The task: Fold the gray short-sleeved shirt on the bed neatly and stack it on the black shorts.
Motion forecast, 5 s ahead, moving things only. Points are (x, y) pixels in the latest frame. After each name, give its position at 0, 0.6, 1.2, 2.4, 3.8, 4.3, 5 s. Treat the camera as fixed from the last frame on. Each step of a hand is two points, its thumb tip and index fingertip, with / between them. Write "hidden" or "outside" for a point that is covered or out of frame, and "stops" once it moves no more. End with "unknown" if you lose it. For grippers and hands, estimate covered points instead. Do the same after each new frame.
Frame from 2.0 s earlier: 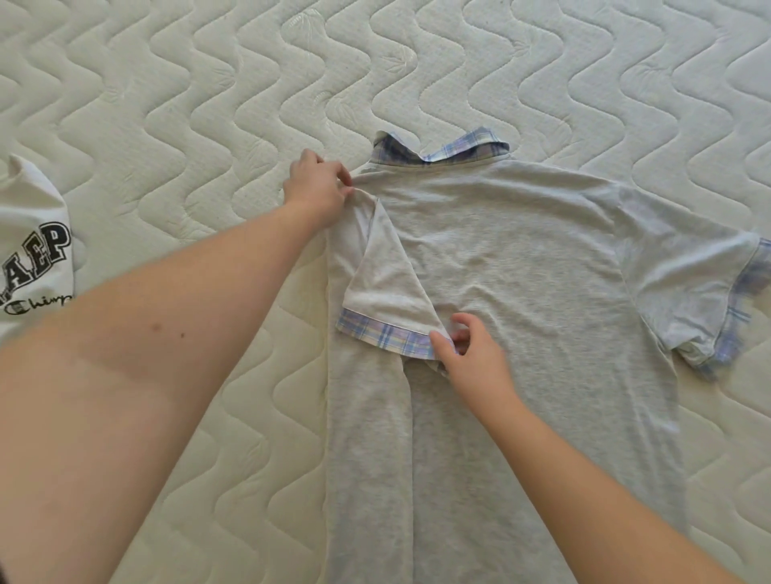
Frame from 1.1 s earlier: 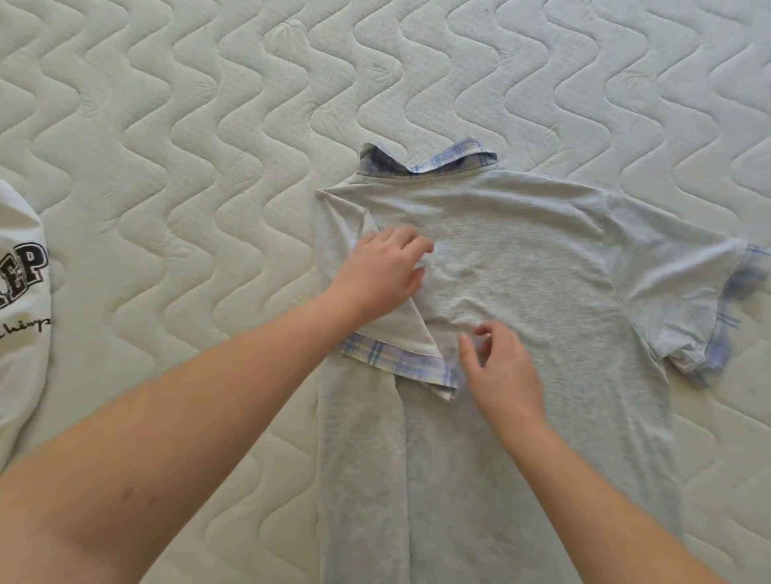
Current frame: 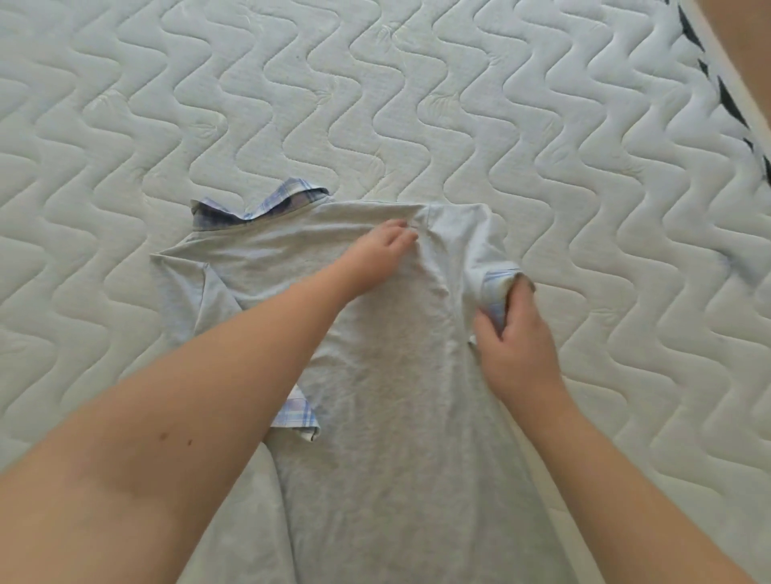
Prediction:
gray short-sleeved shirt with plaid collar: (379, 415) (314, 420) (319, 426) (315, 460) stops
left hand: (410, 231)/(413, 230) (335, 244)/(334, 254) (356, 216)/(367, 218) (407, 458)/(388, 453) outside outside (406, 525)/(394, 519)
right hand: (477, 313)/(485, 294) (328, 372)/(318, 340) (337, 418)/(343, 369) outside outside outside outside

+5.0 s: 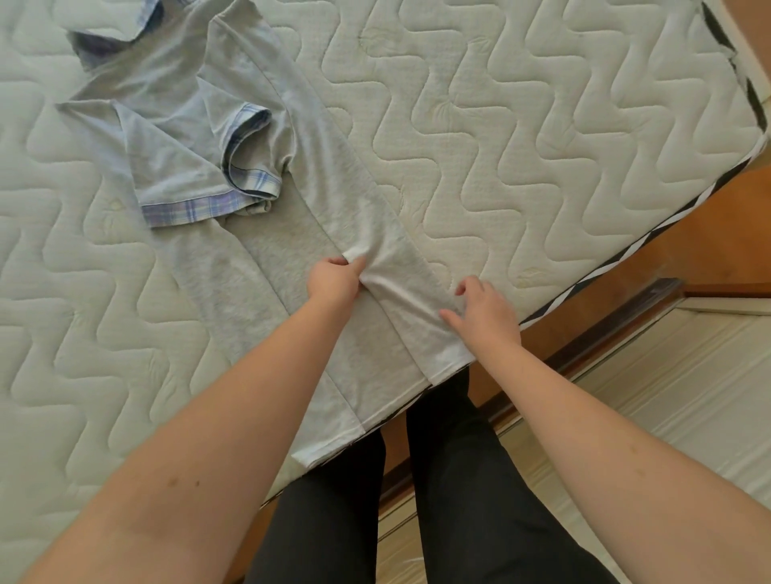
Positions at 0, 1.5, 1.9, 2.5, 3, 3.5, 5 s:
gray short-sleeved shirt with plaid collar: (275, 229) (260, 200) (263, 203) (260, 201) (247, 190) (253, 193) (246, 182)
left hand: (362, 259)/(354, 264) (220, 87)/(229, 110) (213, 87)/(211, 92) (256, 135)/(229, 102) (240, 103)/(244, 96) (248, 167)/(232, 134) (282, 105)/(258, 73)
right hand: (441, 309)/(458, 295) (285, 114)/(284, 102) (285, 108)/(273, 82) (237, 56)/(224, 37) (226, 19)/(215, 28) (236, 59)/(241, 56) outside

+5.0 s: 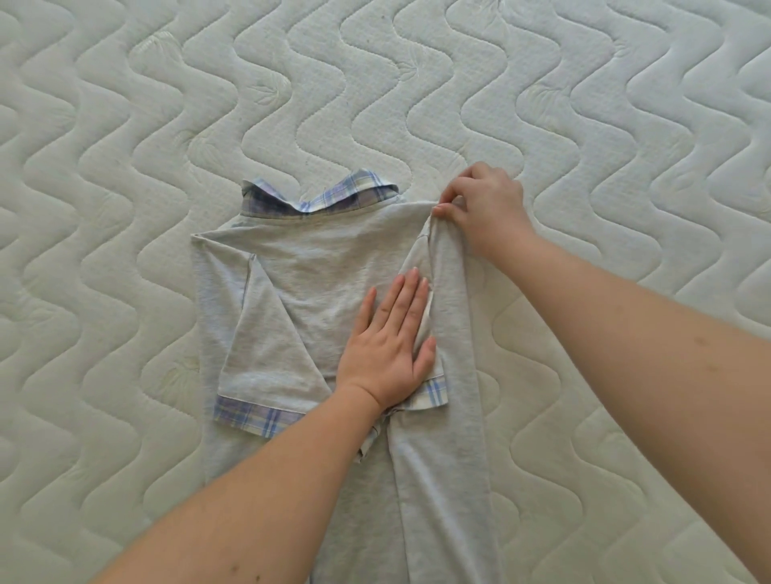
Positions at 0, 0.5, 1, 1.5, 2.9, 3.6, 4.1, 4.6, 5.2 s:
gray short-sleeved shirt with plaid collar: (343, 403) (343, 399) (341, 398) (344, 397) (352, 474) (354, 474) (350, 502) (352, 492) (338, 510)
left hand: (429, 334)/(419, 282) (425, 332)/(411, 280) (423, 334)/(409, 279) (424, 336)/(407, 281) outside outside outside outside outside
right hand: (434, 203)/(441, 201) (486, 211)/(483, 194) (410, 263)/(413, 215) (424, 247)/(424, 206) outside outside outside outside outside

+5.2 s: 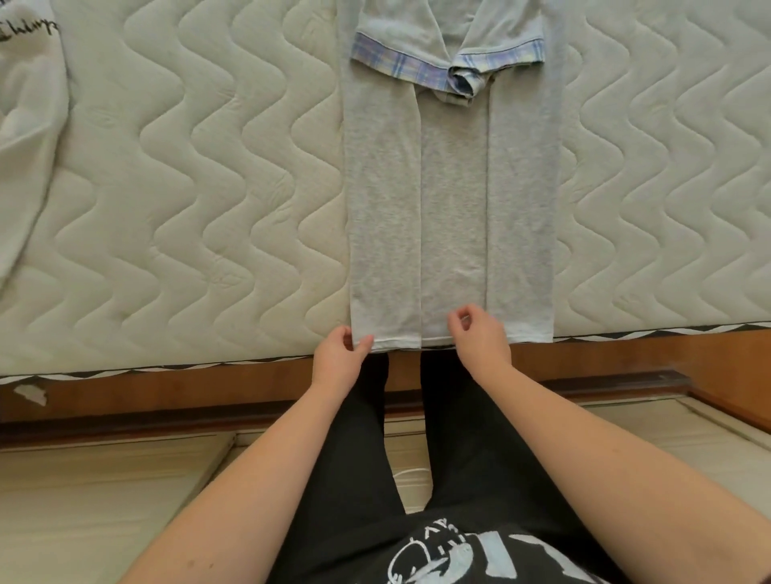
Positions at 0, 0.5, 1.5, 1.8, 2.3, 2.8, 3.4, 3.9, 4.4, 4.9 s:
gray short-sleeved shirt with plaid collar: (452, 132) (454, 122) (524, 121) (591, 212) (578, 272) (523, 180) (512, 105) (459, 145) (459, 150) outside
left hand: (368, 333)/(360, 338) (372, 329)/(362, 318) (391, 323)/(402, 297) (408, 385)/(410, 366) (407, 394)/(412, 388) (345, 244)/(371, 246) (366, 22)/(405, 35) (363, 34)/(378, 30) (395, 51)/(389, 46) outside
right hand: (449, 312)/(453, 319) (530, 324)/(542, 326) (652, 304)/(655, 288) (764, 373)/(769, 345) (768, 376)/(759, 358) (759, 247)/(718, 230) (639, 17)/(599, 28) (535, 21)/(528, 23) (499, 48)/(514, 27) outside

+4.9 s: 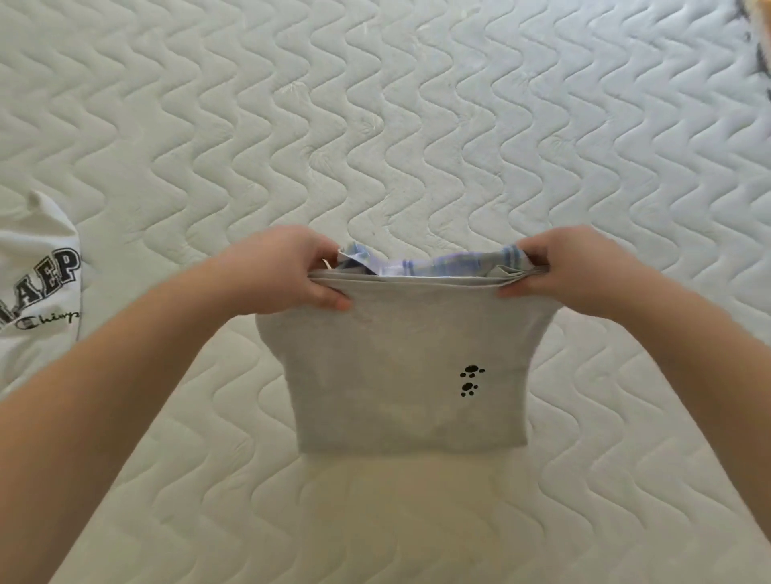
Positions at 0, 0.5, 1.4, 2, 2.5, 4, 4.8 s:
gray short-sleeved shirt with plaid collar: (412, 349) (408, 271) (400, 366) (401, 365) (402, 361) stops
left hand: (349, 304)/(342, 287) (301, 324)/(295, 329) (385, 449)/(375, 389) (398, 425)/(404, 392) (381, 463)/(392, 426) (434, 404)/(416, 382) (407, 461)/(393, 451)
right hand: (500, 290)/(512, 284) (512, 322)/(493, 297) (428, 431)/(428, 392) (456, 388)/(460, 409) (426, 433)/(404, 407) (453, 463)/(476, 476) (461, 459)/(456, 487)

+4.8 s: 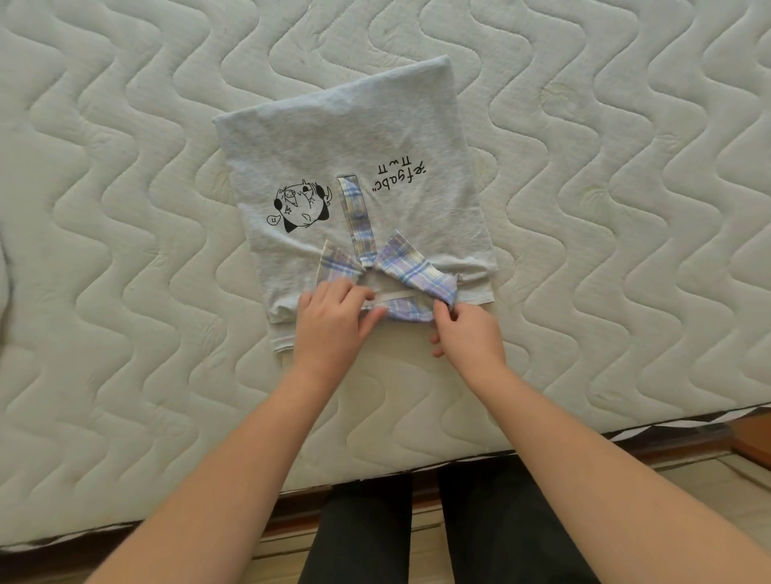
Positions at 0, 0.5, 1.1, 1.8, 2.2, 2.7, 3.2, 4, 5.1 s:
left hand: (379, 309)/(363, 302) (341, 340)/(327, 315) (313, 319)/(316, 323) (308, 315)/(307, 319) (286, 294)/(289, 296) (332, 308)/(315, 301) (320, 309)/(311, 296) (305, 332)/(301, 302) (350, 287)/(343, 287)
right hand: (438, 301)/(436, 329) (440, 291)/(433, 317) (442, 292)/(438, 311) (356, 317)/(360, 308) (333, 317)/(338, 313) (397, 290)/(402, 264) (434, 277)/(432, 244) (453, 302)/(453, 272) (391, 271)/(386, 265)

